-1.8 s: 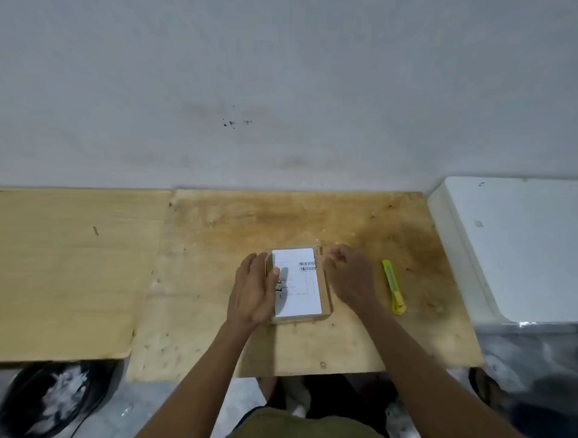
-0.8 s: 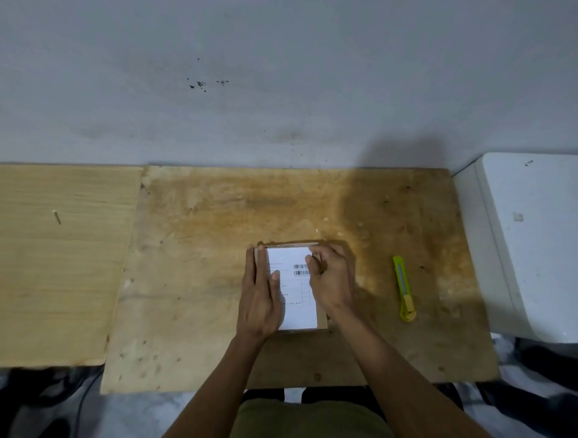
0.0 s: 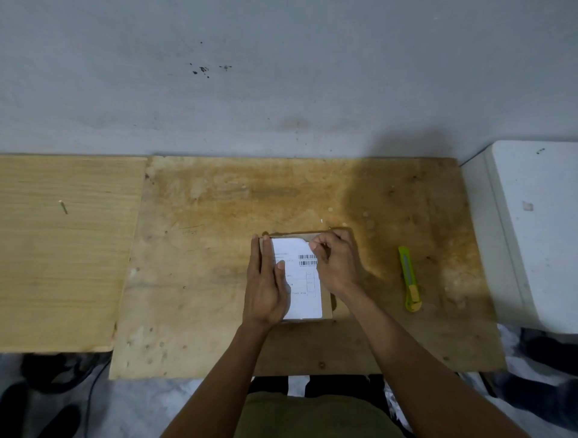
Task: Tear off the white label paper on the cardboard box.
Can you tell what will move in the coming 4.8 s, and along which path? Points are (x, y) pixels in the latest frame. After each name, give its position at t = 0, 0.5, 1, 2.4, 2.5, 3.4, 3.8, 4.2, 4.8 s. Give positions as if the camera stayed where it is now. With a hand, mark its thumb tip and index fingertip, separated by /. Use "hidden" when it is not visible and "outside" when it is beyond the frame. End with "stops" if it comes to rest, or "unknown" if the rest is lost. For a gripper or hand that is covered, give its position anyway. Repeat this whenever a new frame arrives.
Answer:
brown cardboard box: (300, 277) (300, 274) (297, 275) (293, 271) (293, 269) (291, 273) (293, 275) (297, 274) (298, 318)
white paper label: (298, 277) (297, 275) (295, 276) (293, 280) (293, 280) (300, 264) (303, 258) (310, 251) (322, 269)
left hand: (280, 263)/(264, 236) (289, 267)/(258, 236) (306, 320)/(257, 244) (298, 324)/(254, 234) (298, 322)/(253, 234) (299, 322)/(253, 238) (297, 319)/(253, 239) (297, 316)/(260, 239) (307, 232)/(305, 213)
right hand: (317, 245)/(315, 250) (316, 241)/(314, 243) (311, 243)/(313, 247) (310, 253)/(311, 254) (311, 252)/(311, 255) (335, 247)/(334, 252) (320, 259)/(327, 243) (335, 251)/(337, 242) (350, 253)/(354, 239)

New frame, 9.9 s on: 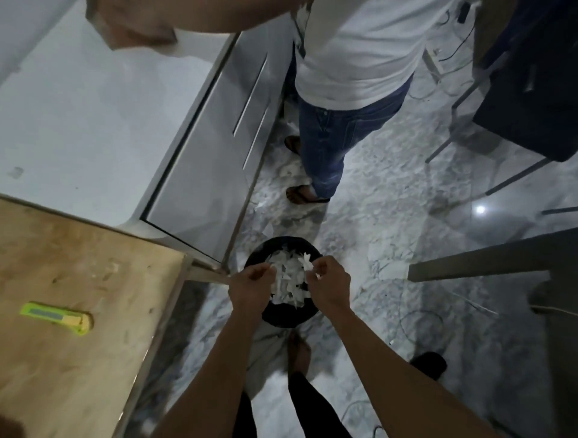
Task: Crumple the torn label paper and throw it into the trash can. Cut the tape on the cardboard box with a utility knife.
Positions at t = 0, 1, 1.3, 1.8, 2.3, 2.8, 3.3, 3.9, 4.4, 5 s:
yellow-green utility knife: (57, 317) (57, 317) (57, 317) (57, 317) (57, 317) (47, 316) (12, 344) outside outside outside
left hand: (277, 266)/(273, 267) (211, 270)/(214, 272) (102, 341)/(103, 341) outside outside outside outside outside outside outside
right hand: (312, 272)/(314, 265) (287, 251)/(286, 240) (192, 271)/(188, 257) outside outside (34, 334)/(31, 317) outside outside outside outside

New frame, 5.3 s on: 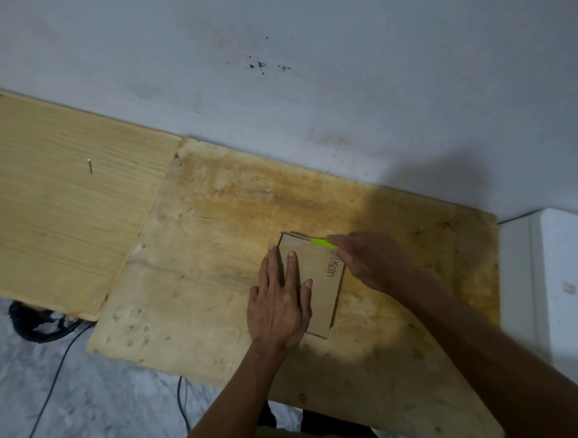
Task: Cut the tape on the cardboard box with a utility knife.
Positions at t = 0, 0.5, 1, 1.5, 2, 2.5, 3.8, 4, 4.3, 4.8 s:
brown cardboard box: (305, 284) (308, 285) (307, 285) (306, 284) (302, 283) (316, 279) (313, 278) stops
yellow-green utility knife: (330, 245) (351, 250) (369, 256) (384, 254) (366, 315) (388, 307) (384, 293) (376, 289) (373, 288) (369, 287)
left hand: (308, 282)/(289, 254) (310, 282)/(291, 253) (310, 283)/(291, 254) (310, 283)/(291, 255) (319, 245)/(302, 210) (298, 260)/(288, 242) (307, 279)/(302, 234) (305, 279)/(302, 237) stops
right hand: (329, 247)/(325, 235) (353, 252)/(345, 239) (375, 257)/(365, 242) (384, 258)/(382, 243) (333, 313)/(354, 316) (356, 300)/(370, 304) (383, 298)/(388, 282) (379, 298)/(389, 267) (374, 295)/(383, 269) (368, 301)/(371, 275)

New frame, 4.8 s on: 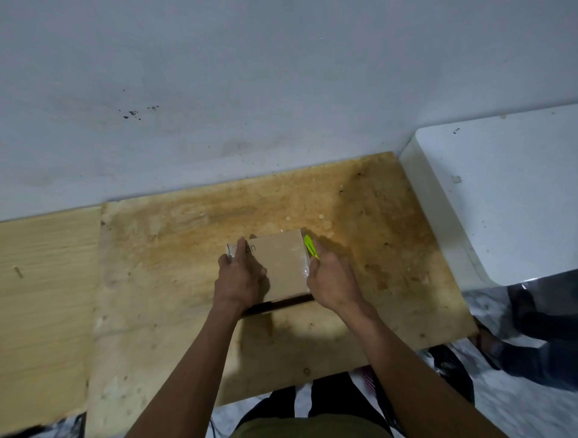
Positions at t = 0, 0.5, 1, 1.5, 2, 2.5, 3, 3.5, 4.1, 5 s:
yellow-green utility knife: (312, 250) (316, 274) (315, 283) (319, 299) (325, 290) (317, 275) (316, 284) (320, 299) (349, 297) (361, 259)
left hand: (262, 268)/(244, 239) (261, 272)/(245, 240) (262, 273)/(248, 241) (264, 272)/(249, 243) (264, 272)/(249, 241) (266, 272)/(250, 243) (265, 272)/(250, 243) (265, 272)/(250, 244) (268, 267)/(247, 238) (276, 277)/(240, 238)
right hand: (312, 260)/(307, 239) (321, 291)/(313, 270) (318, 302)/(314, 277) (324, 316)/(323, 280) (327, 303)/(324, 263) (322, 291)/(323, 257) (323, 303)/(325, 268) (330, 322)/(329, 281) (341, 297)/(341, 294) (359, 270)/(362, 253)

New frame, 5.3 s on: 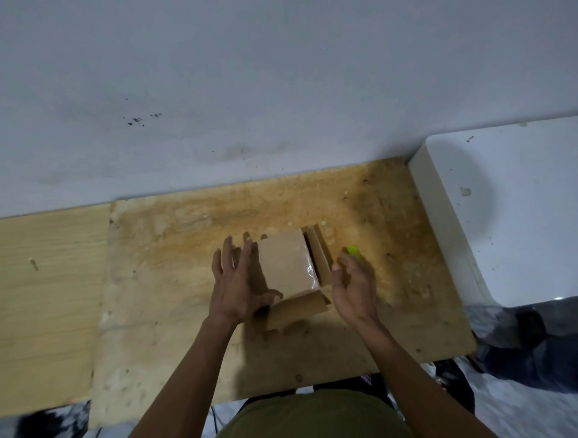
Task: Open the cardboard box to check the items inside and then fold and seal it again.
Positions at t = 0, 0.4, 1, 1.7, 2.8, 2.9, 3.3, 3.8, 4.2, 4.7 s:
brown cardboard box: (277, 271) (278, 269) (276, 284) (269, 290) (273, 274) (272, 273) (270, 273) (270, 291) (270, 289) (272, 284)
left hand: (281, 298)/(246, 237) (279, 306)/(260, 238) (252, 256)/(228, 240) (223, 255)/(223, 250) (240, 304)/(236, 233) (240, 305)/(234, 234) (267, 321)/(237, 270) (260, 352)/(232, 296) (217, 237)/(203, 235) (216, 218)/(223, 223)
right hand: (336, 267)/(339, 253) (329, 270)/(327, 260) (336, 291)/(329, 273) (301, 243)/(305, 227) (297, 292)/(299, 226) (297, 291)/(300, 227) (289, 319)/(307, 273) (290, 344)/(310, 297) (307, 227)/(314, 226) (304, 201)/(302, 206)

